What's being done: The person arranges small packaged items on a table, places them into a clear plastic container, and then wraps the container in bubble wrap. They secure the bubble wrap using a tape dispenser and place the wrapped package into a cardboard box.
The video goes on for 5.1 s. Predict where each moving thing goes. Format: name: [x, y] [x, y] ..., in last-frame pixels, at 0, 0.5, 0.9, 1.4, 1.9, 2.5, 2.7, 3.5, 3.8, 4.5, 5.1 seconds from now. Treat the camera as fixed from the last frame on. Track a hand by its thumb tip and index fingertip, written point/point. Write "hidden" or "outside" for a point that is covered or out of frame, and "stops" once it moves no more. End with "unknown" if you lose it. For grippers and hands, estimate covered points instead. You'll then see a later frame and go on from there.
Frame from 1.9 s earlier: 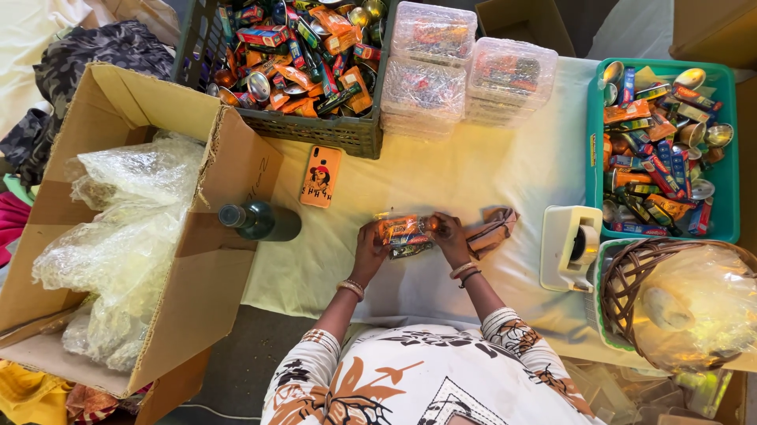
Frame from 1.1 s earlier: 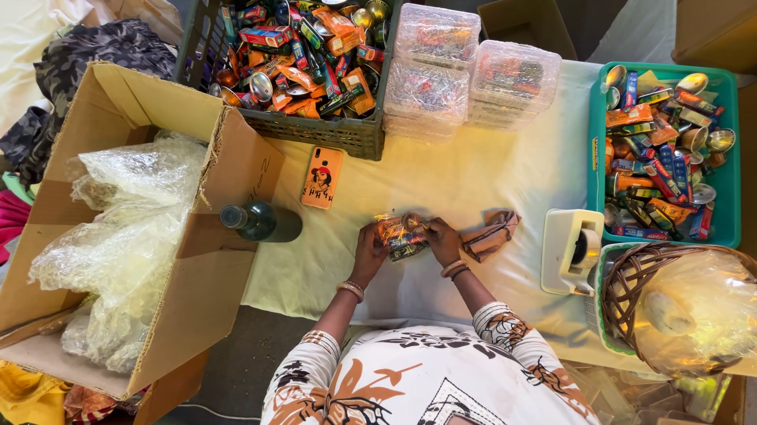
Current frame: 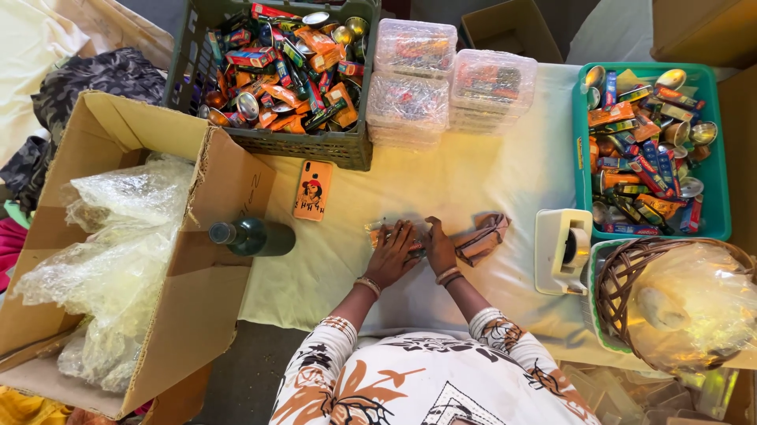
clear packet of small colorful items: [396, 240] [402, 235] [425, 238] [441, 238] [442, 238] [419, 243] stops
clear plastic container with hinged lid: hidden hidden outside outside outside [568, 202] [486, 218] [430, 247] [433, 262] [444, 248] [459, 241]
left hand: [418, 260]/[414, 227] [423, 257]/[419, 224] [433, 249]/[433, 221] [424, 248]/[427, 221] [424, 254]/[425, 228] [500, 262]/[488, 213] [463, 253]/[449, 213] [410, 247]/[406, 225] [416, 255]/[413, 231] [411, 247]/[406, 224] [440, 267]/[436, 228]
right hand: [424, 233]/[428, 218] [457, 231]/[458, 222] outside outside outside [571, 219]/[569, 219] [484, 238]/[495, 225] [442, 254]/[441, 232] [447, 227]/[450, 208] [486, 229]/[474, 214] [504, 223]/[485, 209]

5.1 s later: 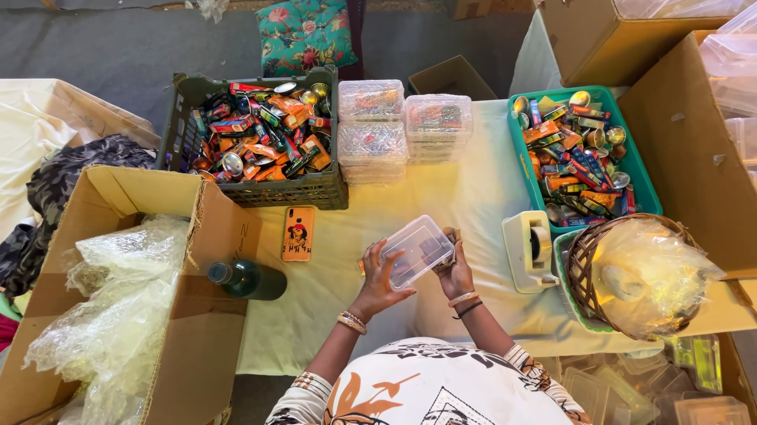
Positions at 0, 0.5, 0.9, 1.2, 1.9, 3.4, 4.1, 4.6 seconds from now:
clear packet of small colorful items: [386, 265] [386, 265] [386, 265] [386, 265] [386, 265] [445, 235] [405, 247] [405, 249]
clear plastic container with hinged lid: [416, 250] [419, 249] [414, 253] [399, 251] [376, 259] [390, 243] [399, 238] [400, 236]
small brown cloth: [448, 242] [448, 242] [448, 242] [448, 242] [449, 256] hidden [482, 246] [482, 246]
left hand: [412, 288]/[401, 251] [411, 282]/[403, 254] [375, 255]/[381, 247] [363, 253]/[371, 252] [342, 260]/[349, 260] [362, 235]/[368, 239] [408, 271]/[396, 234] [404, 266]/[397, 239]
right hand: [463, 239]/[445, 230] [454, 244]/[448, 228] [457, 252]/[444, 229] [451, 252]/[445, 235] [438, 263]/[439, 258] [472, 230]/[471, 224] [423, 241]/[423, 233] [425, 250]/[418, 239]

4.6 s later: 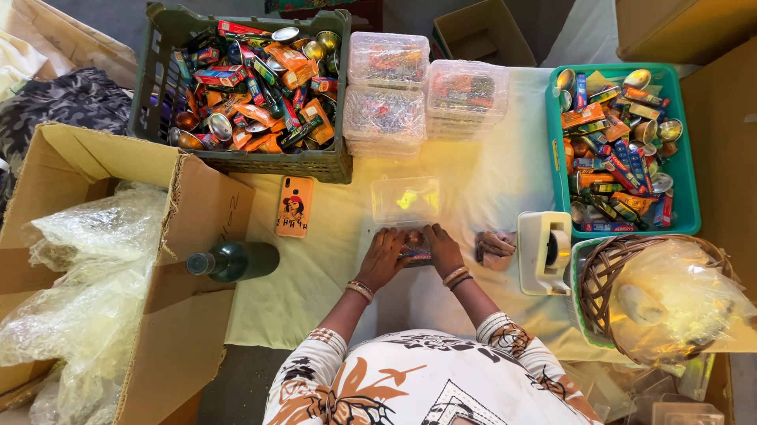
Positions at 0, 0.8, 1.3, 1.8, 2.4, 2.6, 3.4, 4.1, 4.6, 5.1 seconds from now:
clear plastic container with hinged lid: [407, 224] [406, 224] [406, 226] [405, 227] [414, 242] [414, 243] [413, 245] [418, 253] stops
sheet of bubble wrap: hidden hidden hidden hidden hidden hidden hidden [84, 324] [105, 299] [169, 217]
left hand: [408, 260]/[404, 230] [403, 265]/[409, 241] [405, 264]/[413, 243] [385, 228]/[364, 206] [405, 278]/[409, 261] [403, 275]/[410, 260] [407, 276]/[407, 248] [80, 319]/[37, 308] [152, 299]/[141, 292] [192, 253]/[145, 223]
right hand: [432, 242]/[426, 230] [431, 252]/[428, 228] [428, 252]/[418, 242] [430, 254]/[433, 230] [452, 248]/[452, 241] [437, 267]/[440, 247] [451, 262]/[464, 246] [476, 221]/[480, 215] [281, 235]/[269, 217] [209, 223]/[193, 214]

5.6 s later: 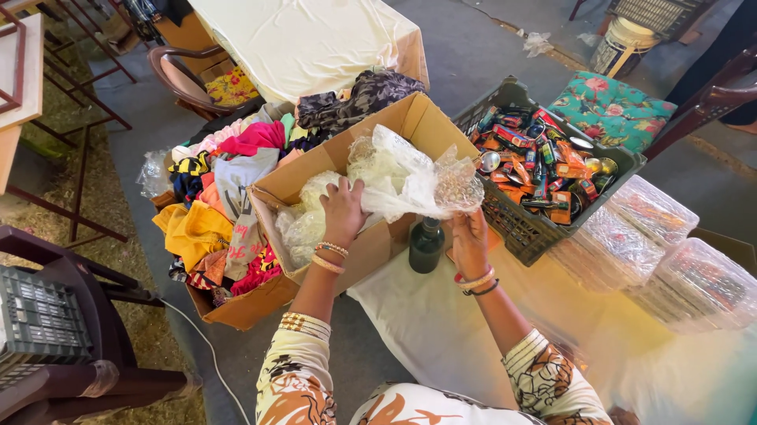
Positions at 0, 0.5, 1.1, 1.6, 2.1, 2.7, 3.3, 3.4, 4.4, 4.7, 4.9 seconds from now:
sheet of bubble wrap: [420, 189] [431, 212] [517, 302] [572, 359] [541, 363] [531, 365] [528, 365] [536, 369] [550, 378] stops
left hand: [368, 210]/[362, 187] [363, 205]/[365, 169] [389, 207]/[383, 200] [518, 350]/[529, 328] [509, 379]/[520, 383] [484, 377]/[500, 380] [471, 356]/[479, 348] [485, 352]/[491, 343] [524, 336]/[518, 329] [519, 338]/[516, 326] [505, 356]/[519, 330]
right hand: [459, 211]/[457, 197] [491, 241]/[492, 238] [583, 320]/[577, 305] [597, 391]/[598, 385] [585, 405]/[618, 410] [573, 376]/[580, 375] [573, 409]/[589, 399] [544, 398]/[553, 391] [496, 363]/[503, 360] [501, 369]/[506, 364] [506, 362]/[508, 360]

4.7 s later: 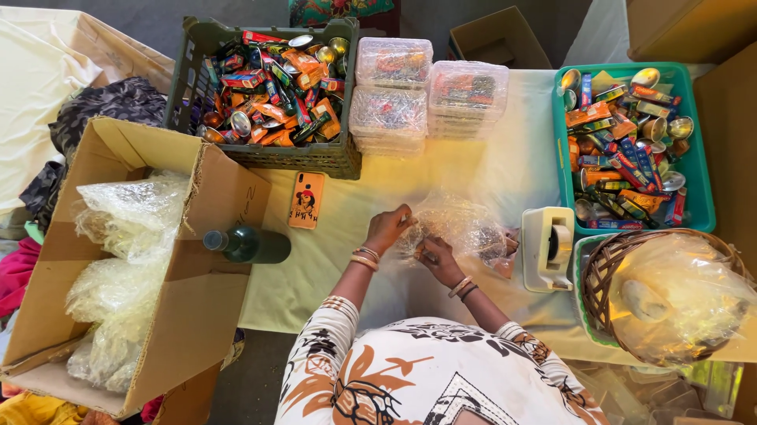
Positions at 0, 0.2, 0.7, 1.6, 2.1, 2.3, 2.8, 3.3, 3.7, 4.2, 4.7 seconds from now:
sheet of bubble wrap: [453, 231] [456, 230] [448, 231] [437, 235] [432, 238] [438, 238] [429, 233] [440, 234] [437, 237] [436, 235] [438, 230]
left hand: [413, 223]/[405, 215] [412, 245]/[408, 216] [387, 222]/[391, 218] [387, 224]/[385, 218] [389, 238]/[389, 216] [412, 240]/[407, 221] [374, 201]/[368, 200] [406, 237]/[411, 225] [397, 236]/[411, 219] stops
right hand: [418, 256]/[419, 249] [418, 248]/[419, 244] [426, 256]/[425, 254] [429, 240]/[423, 242] [432, 238]/[427, 245] [432, 232]/[429, 241] [438, 245]/[432, 246] [443, 228]/[437, 225] [443, 267]/[439, 270] [456, 288]/[456, 288] [515, 297]/[513, 298]

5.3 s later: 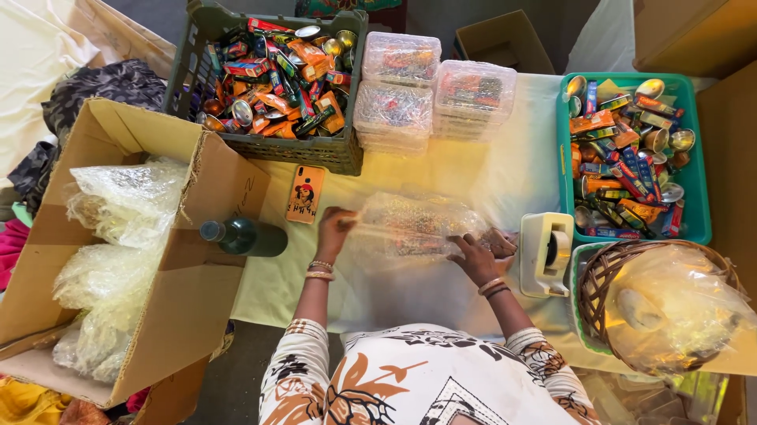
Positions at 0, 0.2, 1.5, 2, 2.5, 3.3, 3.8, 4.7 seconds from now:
sheet of bubble wrap: [420, 230] [412, 235] [423, 216] [436, 199] [415, 301] [407, 220] stops
left hand: [356, 224]/[355, 213] [331, 230]/[329, 221] [372, 210]/[371, 207] [375, 220]/[373, 211] [360, 284]/[366, 288] [423, 233]/[413, 201] [422, 231]/[409, 208] [422, 230]/[409, 210]
right hand: [448, 258]/[449, 239] [454, 254]/[459, 236] [487, 218]/[490, 221] [507, 195]/[507, 199] [487, 327]/[482, 319] [498, 216]/[485, 224] [575, 216]/[575, 211] [581, 222]/[581, 215]

